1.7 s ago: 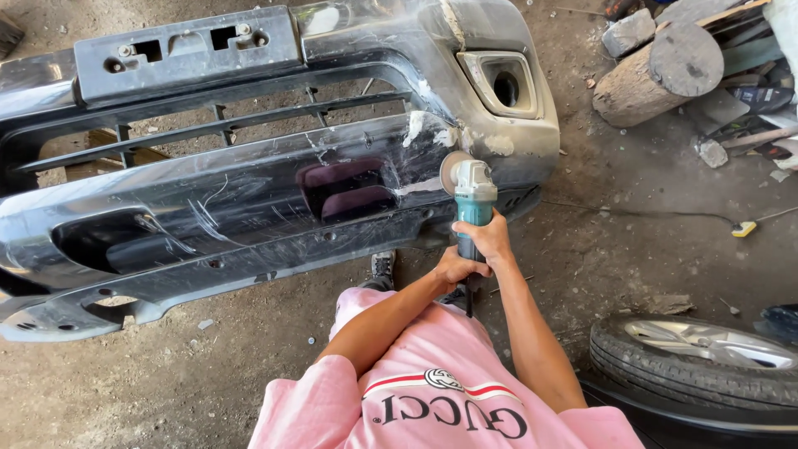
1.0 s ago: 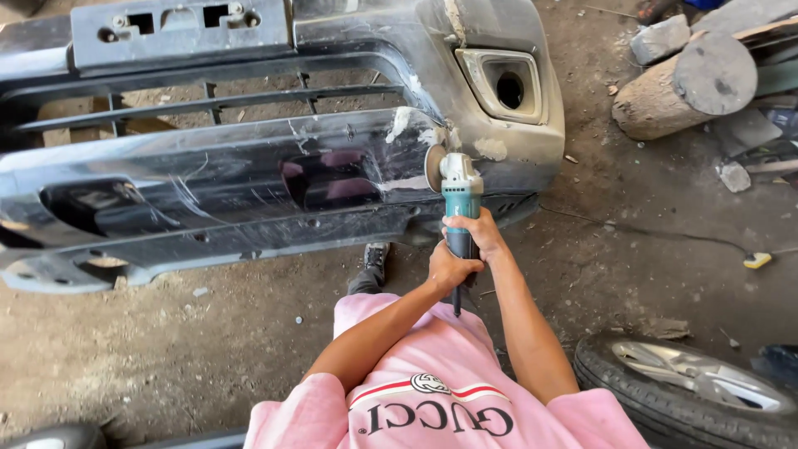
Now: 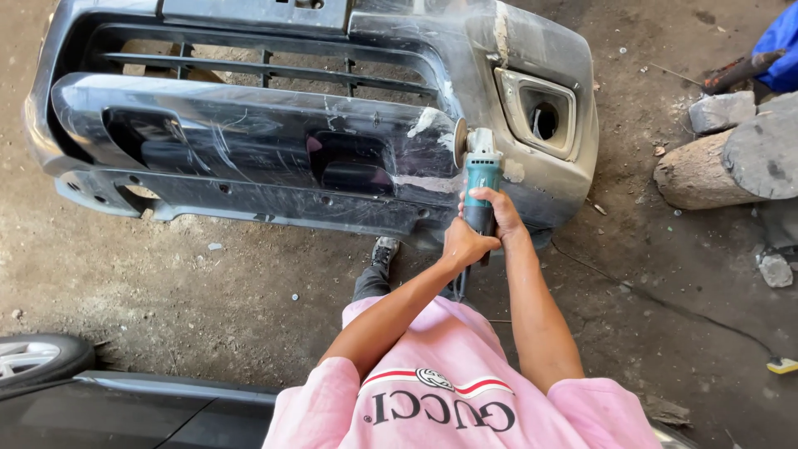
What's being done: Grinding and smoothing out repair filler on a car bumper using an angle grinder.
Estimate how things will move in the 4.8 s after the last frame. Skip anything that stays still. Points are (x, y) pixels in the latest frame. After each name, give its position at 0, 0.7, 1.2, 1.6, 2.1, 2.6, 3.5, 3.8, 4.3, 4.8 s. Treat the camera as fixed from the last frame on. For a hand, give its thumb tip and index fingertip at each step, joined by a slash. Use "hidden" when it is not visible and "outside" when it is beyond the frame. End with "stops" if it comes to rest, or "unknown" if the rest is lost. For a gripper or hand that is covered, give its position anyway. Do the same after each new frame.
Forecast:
teal angle grinder: (481, 177) (481, 204) (480, 178) (481, 196) (486, 215) (487, 185) (488, 204) (485, 189) (486, 201) (485, 218)
left hand: (498, 245)/(475, 232) (503, 268)/(477, 255) (502, 247)/(474, 234) (501, 265)/(482, 249) (508, 280)/(482, 265) (508, 254)/(479, 238) (507, 271)/(479, 254) (502, 258)/(486, 242) (500, 270)/(490, 255) (496, 287)/(477, 267)
right hand: (474, 194)/(465, 183) (474, 219)/(466, 210) (473, 197)/(467, 189) (471, 214)/(466, 214) (478, 230)/(471, 220) (478, 202)/(475, 197) (478, 219)/(474, 210) (474, 207)/(472, 205) (472, 219)/(471, 219) (474, 234)/(470, 233)

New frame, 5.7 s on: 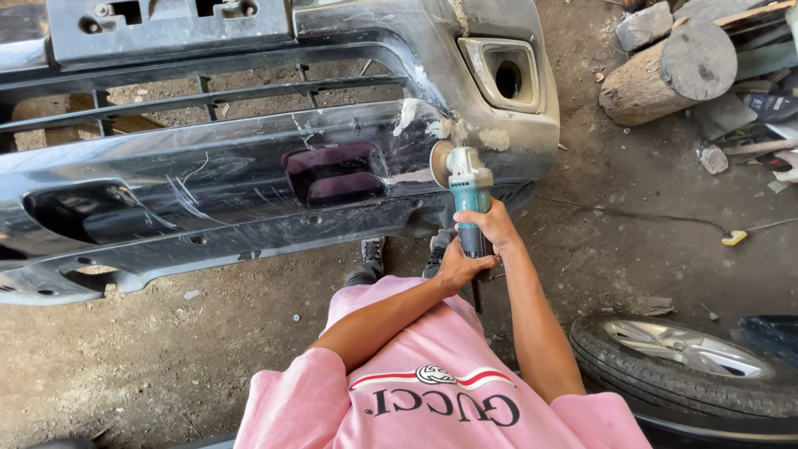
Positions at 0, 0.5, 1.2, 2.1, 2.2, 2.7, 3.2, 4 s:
teal angle grinder: (470, 196) (465, 195) (476, 171) (476, 189) (476, 183) (476, 193) (476, 185) (496, 189)
left hand: (497, 261)/(486, 245) (486, 259)/(477, 241) (509, 237)/(500, 218) (502, 254)/(475, 236) (503, 250)/(475, 233) (504, 258)/(469, 241) (506, 251)/(471, 233) (524, 234)/(513, 234)
right hand: (458, 216)/(462, 208) (451, 214)/(457, 203) (462, 194)/(467, 183) (469, 207)/(463, 205) (470, 203)/(463, 199) (474, 211)/(464, 201) (472, 206)/(463, 197) (483, 207)/(489, 195)

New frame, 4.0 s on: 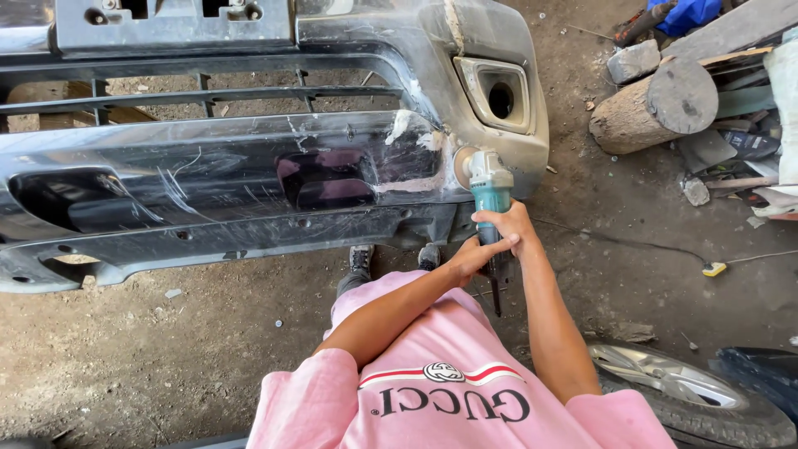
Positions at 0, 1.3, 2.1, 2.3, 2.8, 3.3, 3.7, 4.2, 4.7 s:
teal angle grinder: (490, 200) (486, 204) (482, 194) (485, 188) (487, 171) (475, 217) (474, 221) (475, 213) (472, 238)
left hand: (515, 243)/(504, 245) (504, 228)/(493, 247) (511, 250)/(472, 227) (513, 241)/(471, 221) (519, 227)/(470, 212) (503, 271)/(462, 251) (500, 278)/(462, 258) (497, 269)/(457, 249) (494, 293)/(456, 270)
right hand: (477, 216)/(483, 206) (475, 224)/(481, 211) (479, 211)/(469, 201) (481, 204)/(471, 195) (484, 186)/(472, 180) (472, 230)/(463, 222) (471, 238)/(462, 228) (471, 228)/(461, 218) (469, 252)/(459, 241)

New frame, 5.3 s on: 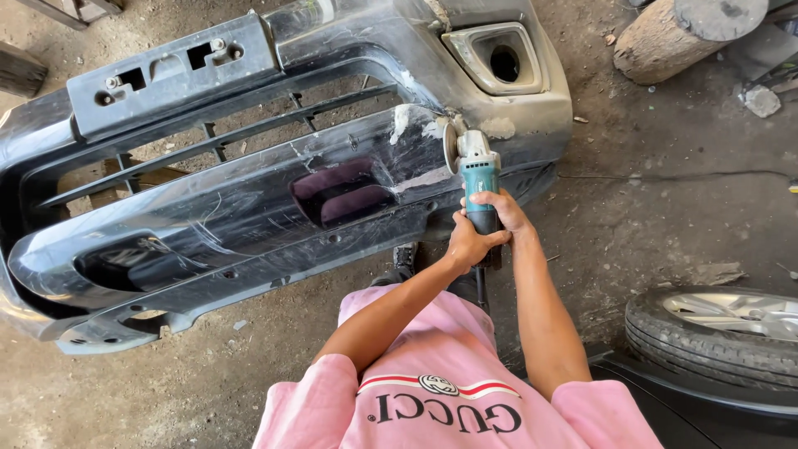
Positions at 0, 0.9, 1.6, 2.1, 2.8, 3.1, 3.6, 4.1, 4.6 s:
teal angle grinder: (478, 178) (474, 213) (469, 207) (477, 235) (472, 212) (466, 196) (472, 215) (480, 191) (465, 163)
left hand: (508, 235)/(465, 215) (500, 268)/(462, 245) (495, 260)/(460, 240) (501, 286)/(469, 264) (498, 265)/(461, 247) (494, 252)/(458, 232) (495, 267)/(461, 249) (504, 241)/(482, 224) (462, 184)/(486, 189)
right hand: (476, 199)/(466, 189) (470, 231)/(463, 221) (463, 225)/(459, 221) (472, 249)/(465, 247) (467, 230)/(460, 224) (462, 216)/(456, 211) (465, 230)/(460, 226) (466, 213)/(472, 202) (458, 190)/(483, 159)

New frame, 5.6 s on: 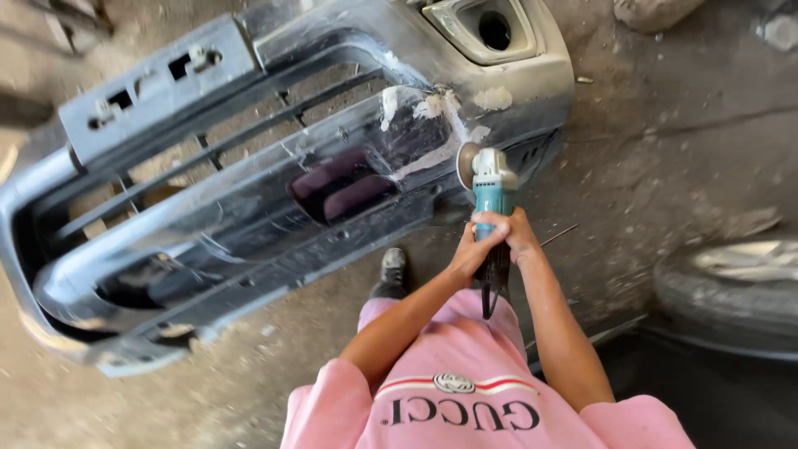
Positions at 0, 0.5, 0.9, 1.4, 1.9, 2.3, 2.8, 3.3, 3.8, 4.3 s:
teal angle grinder: (491, 197) (491, 194) (488, 200) (478, 218) (482, 211) (482, 210) (478, 222) (481, 212) (483, 183) (493, 182)
left hand: (500, 227)/(490, 221) (500, 260)/(472, 219) (498, 261)/(469, 221) (486, 277)/(458, 241) (490, 271)/(460, 233) (495, 271)/(462, 233) (491, 278)/(461, 243) (494, 271)/(463, 233) (502, 246)/(469, 209) (510, 241)/(472, 202)
right hand: (479, 217)/(479, 214) (483, 208)/(475, 206) (480, 214)/(472, 211) (470, 230)/(463, 227) (473, 225)/(465, 221) (476, 226)/(469, 214) (472, 233)/(465, 224) (475, 227)/(468, 217) (476, 200)/(468, 196) (487, 198)/(480, 189)

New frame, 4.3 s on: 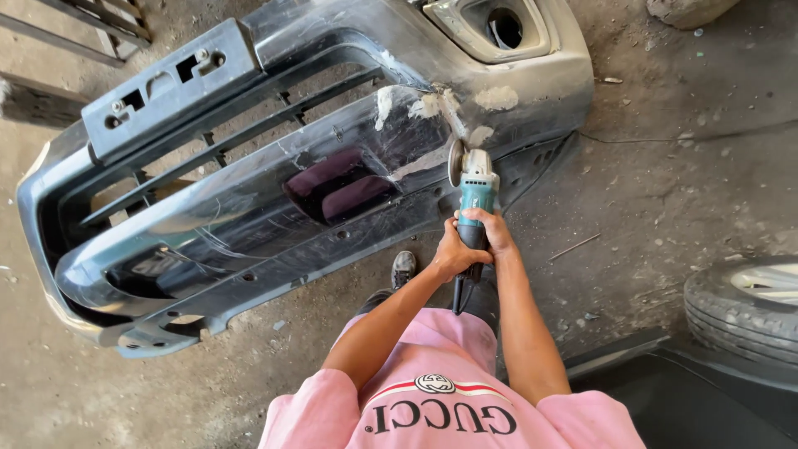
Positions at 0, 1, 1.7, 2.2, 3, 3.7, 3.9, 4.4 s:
teal angle grinder: (475, 196) (478, 175) (474, 151) (484, 175) (482, 175) (474, 217) (471, 214) (451, 227)
left hand: (490, 256)/(457, 216) (498, 236)/(460, 205) (501, 216)/(459, 182) (508, 235)/(469, 206) (503, 236)/(468, 204) (484, 277)/(451, 243) (476, 277)/(449, 237) (456, 289)/(436, 243)
right hand: (467, 213)/(463, 203) (474, 189)/(465, 182) (470, 172)/(462, 162) (479, 191)/(471, 185) (474, 191)/(470, 189) (465, 230)/(459, 222) (461, 230)/(457, 218) (439, 243)/(437, 236)

